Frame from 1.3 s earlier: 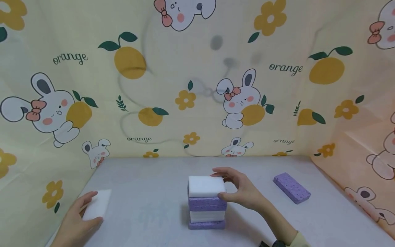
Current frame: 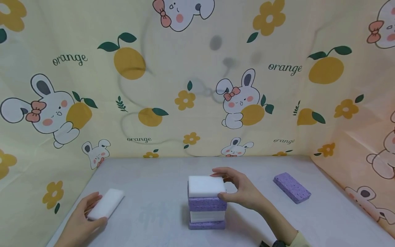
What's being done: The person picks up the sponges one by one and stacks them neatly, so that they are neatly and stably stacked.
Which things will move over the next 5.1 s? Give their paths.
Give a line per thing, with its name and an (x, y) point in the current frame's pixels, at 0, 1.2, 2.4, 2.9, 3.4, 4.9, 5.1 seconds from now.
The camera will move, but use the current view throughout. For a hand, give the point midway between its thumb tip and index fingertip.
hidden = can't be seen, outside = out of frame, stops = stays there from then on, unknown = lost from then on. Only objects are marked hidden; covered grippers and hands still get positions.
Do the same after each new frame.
white sponge: (106, 204) (115, 200) (118, 198) (120, 198) (126, 191) (207, 182) (207, 183)
left hand: (109, 203) (113, 200) (118, 199) (119, 198) (123, 194) (198, 177) (196, 177)

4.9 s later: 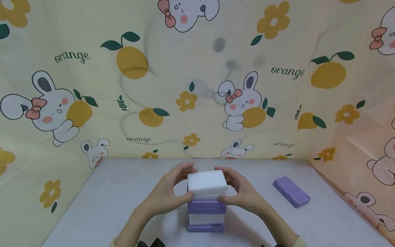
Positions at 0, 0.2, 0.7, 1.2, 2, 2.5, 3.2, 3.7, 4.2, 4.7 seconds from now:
white sponge: (207, 184) (204, 184) (205, 185) (197, 188) stops
purple sponge: (291, 191) (291, 191) (291, 191) (291, 191) (291, 191) (291, 191) (288, 192) (286, 193) (281, 194) (273, 195)
right hand: (220, 183) (220, 183) (220, 183) (220, 183) (248, 173) (291, 180) (295, 188) (294, 188) (290, 188) (283, 192)

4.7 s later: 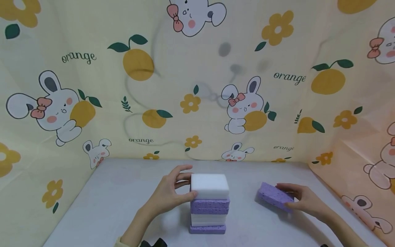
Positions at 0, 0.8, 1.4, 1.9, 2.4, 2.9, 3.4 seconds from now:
purple sponge: (276, 197) (269, 185) (244, 168) (223, 174) (213, 180) stops
right hand: (283, 194) (276, 181) (251, 166) (229, 171) (219, 176) (219, 177) (222, 175)

